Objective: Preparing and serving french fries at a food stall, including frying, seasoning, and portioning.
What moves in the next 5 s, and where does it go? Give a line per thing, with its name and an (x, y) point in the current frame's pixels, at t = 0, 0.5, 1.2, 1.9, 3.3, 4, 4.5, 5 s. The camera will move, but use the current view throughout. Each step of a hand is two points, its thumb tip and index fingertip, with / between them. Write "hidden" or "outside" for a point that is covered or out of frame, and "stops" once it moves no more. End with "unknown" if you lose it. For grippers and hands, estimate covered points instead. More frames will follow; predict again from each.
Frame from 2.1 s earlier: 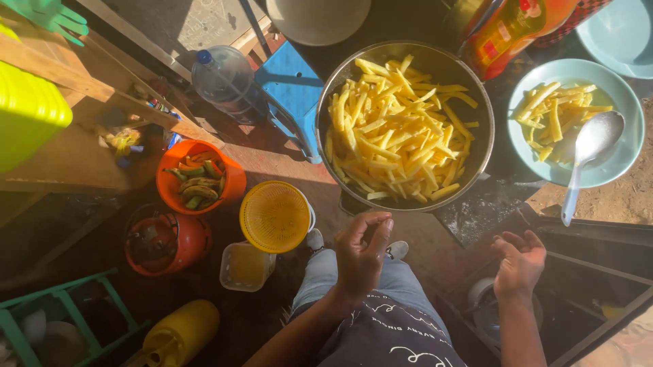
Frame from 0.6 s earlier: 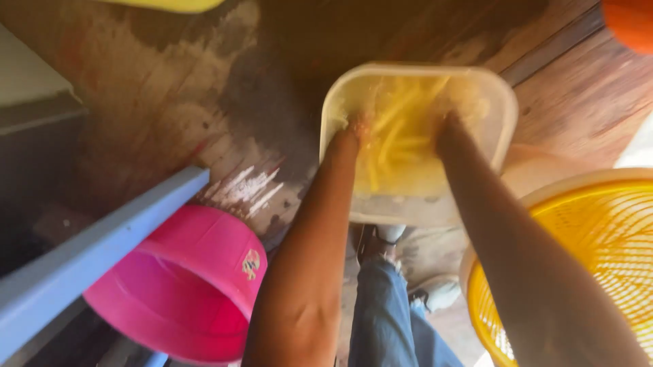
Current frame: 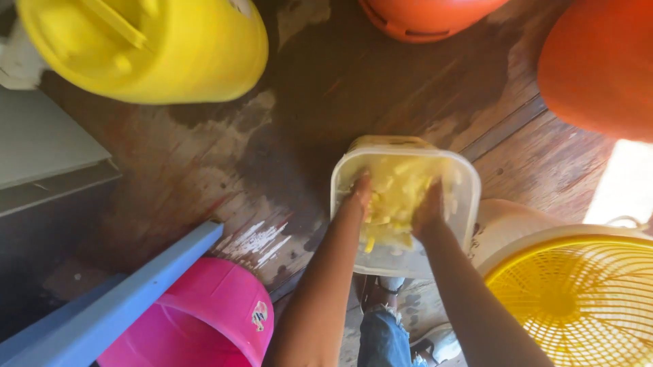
handful of raw potato strips: (395, 199) (406, 186) (402, 188) (424, 273) (580, 285) (580, 285) (580, 285) hidden
handful of raw potato strips: hidden hidden hidden hidden (398, 190) (409, 208) (459, 328) (597, 317)
left hand: (363, 157)/(353, 176) (394, 187)/(362, 163) (406, 147)/(408, 165) (442, 245)/(430, 243) (376, 167)/(380, 177) (408, 169)/(406, 184) (460, 279)/(448, 278) (480, 292)/(484, 293)
right hand: (441, 176)/(423, 184) (439, 199)/(436, 196) (422, 162)/(438, 162) (440, 254)/(459, 225) (395, 124)/(398, 125) (418, 161)/(405, 173) (466, 289)/(447, 277) (607, 334)/(607, 323)

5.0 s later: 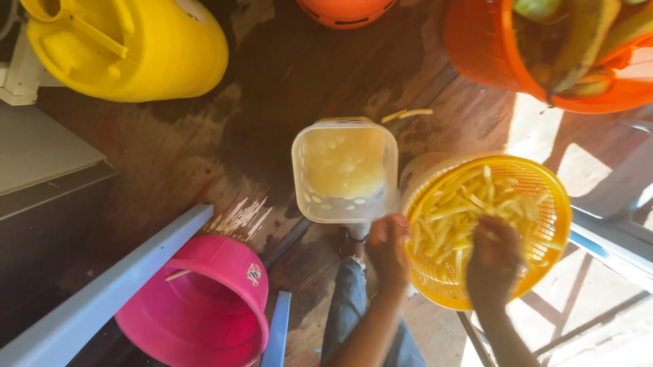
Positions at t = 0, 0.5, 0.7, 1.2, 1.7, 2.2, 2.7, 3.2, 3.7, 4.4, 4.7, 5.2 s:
handful of raw potato strips: hidden hidden hidden (346, 186) (348, 206) (478, 217) hidden hidden hidden hidden hidden hidden
single raw potato strip: (416, 112) (416, 112) (416, 112) (416, 112) (416, 112) (416, 112) (406, 122) hidden hidden hidden hidden hidden
single raw potato strip: (394, 115) (394, 115) (394, 115) (394, 115) (394, 115) (394, 115) (394, 115) (379, 130) (359, 166) hidden hidden hidden
left hand: (393, 218)/(400, 220) (346, 155)/(344, 149) (347, 166)/(345, 158) (339, 150)/(341, 169) (344, 164)/(347, 173) (459, 227)/(438, 222) (361, 153)/(345, 142) (364, 185)/(356, 179) (355, 168)/(351, 181) (353, 184)/(351, 186) (352, 178)/(353, 185) (338, 179)/(340, 189)
right hand: (470, 228)/(470, 221) (353, 131)/(360, 125) (363, 142)/(368, 140) (355, 154)/(337, 171) (351, 161)/(338, 178) (483, 225)/(501, 223) (413, 118)/(412, 115) (404, 129)/(399, 121) (387, 168)/(380, 155) (358, 175)/(366, 169) (348, 179)/(354, 181) (339, 176)/(342, 189)

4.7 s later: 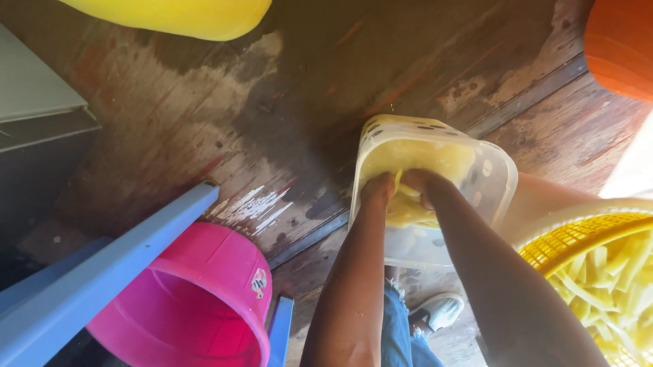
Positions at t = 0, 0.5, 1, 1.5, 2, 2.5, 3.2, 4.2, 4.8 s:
yellow plastic colander: (602, 296) (602, 296) (602, 296) (602, 296) (602, 296) (602, 296) (602, 296) outside outside
small handful of raw potato strips: (406, 202) (406, 203) (447, 262) hidden hidden hidden hidden hidden hidden
left hand: (395, 176)/(393, 184) (394, 181)/(388, 192) (430, 226)/(424, 219) (486, 270)/(479, 252) (384, 152)/(389, 153) (392, 206)/(383, 199) (585, 365)/(586, 329) outside/(628, 366) outside
right hand: (398, 179)/(402, 182) (395, 177)/(391, 193) (444, 219)/(429, 214) (588, 315)/(591, 306) (403, 158)/(407, 160) (395, 170)/(399, 172) (594, 342)/(571, 318) outside outside

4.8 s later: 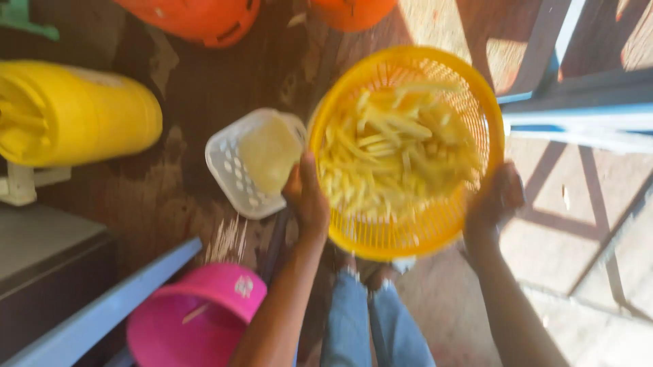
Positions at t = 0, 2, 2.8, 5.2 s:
yellow plastic colander: (405, 153) hidden hidden (425, 249)

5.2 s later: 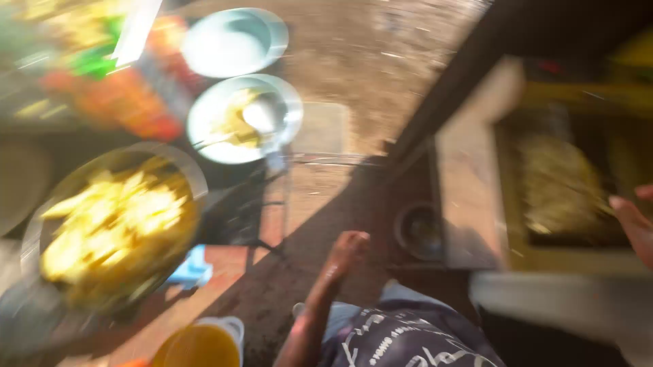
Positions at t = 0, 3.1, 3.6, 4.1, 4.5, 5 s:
metal pan of cooked fries: (117, 226) (117, 226) (117, 226) (237, 188) (251, 196) (252, 200)
metal serving spoon: (265, 124) (265, 124) (361, 145) (314, 147) (309, 189) (285, 195)
left hand: (366, 248)/(365, 245) (290, 345)/(298, 336) (161, 211)/(197, 207) (206, 235)/(217, 225) (239, 256)/(244, 250) (233, 254)/(234, 248)

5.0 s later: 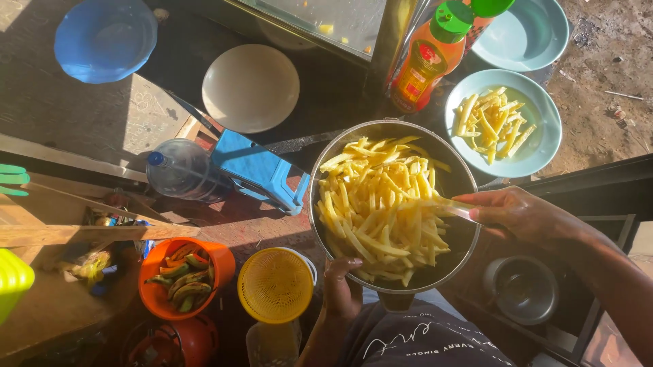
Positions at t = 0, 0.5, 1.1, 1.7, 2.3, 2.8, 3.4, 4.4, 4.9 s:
metal pan of cooked fries: (395, 206) (409, 210) (459, 209) (459, 228) (476, 209) (465, 212) (452, 217) (447, 217) (458, 215)
metal serving spoon: (441, 207) (448, 186) (494, 135) (502, 92) (474, 172) (486, 178) (503, 155) (460, 136) (480, 204)
left hand: (359, 261)/(357, 251) (363, 272)/(366, 272) (435, 275)/(428, 242) (474, 298)/(430, 261) (438, 287)/(444, 286) (424, 282)/(429, 280) (415, 284)/(415, 283) (427, 289)/(423, 273) (419, 287)/(424, 284)
right hand: (462, 213)/(439, 207) (496, 192)/(470, 190) (594, 138)/(555, 134) (629, 107)/(595, 83) (547, 167)/(516, 164) (561, 172)/(528, 170) (615, 147)/(578, 142) (580, 154)/(568, 133) (550, 193)/(524, 199)

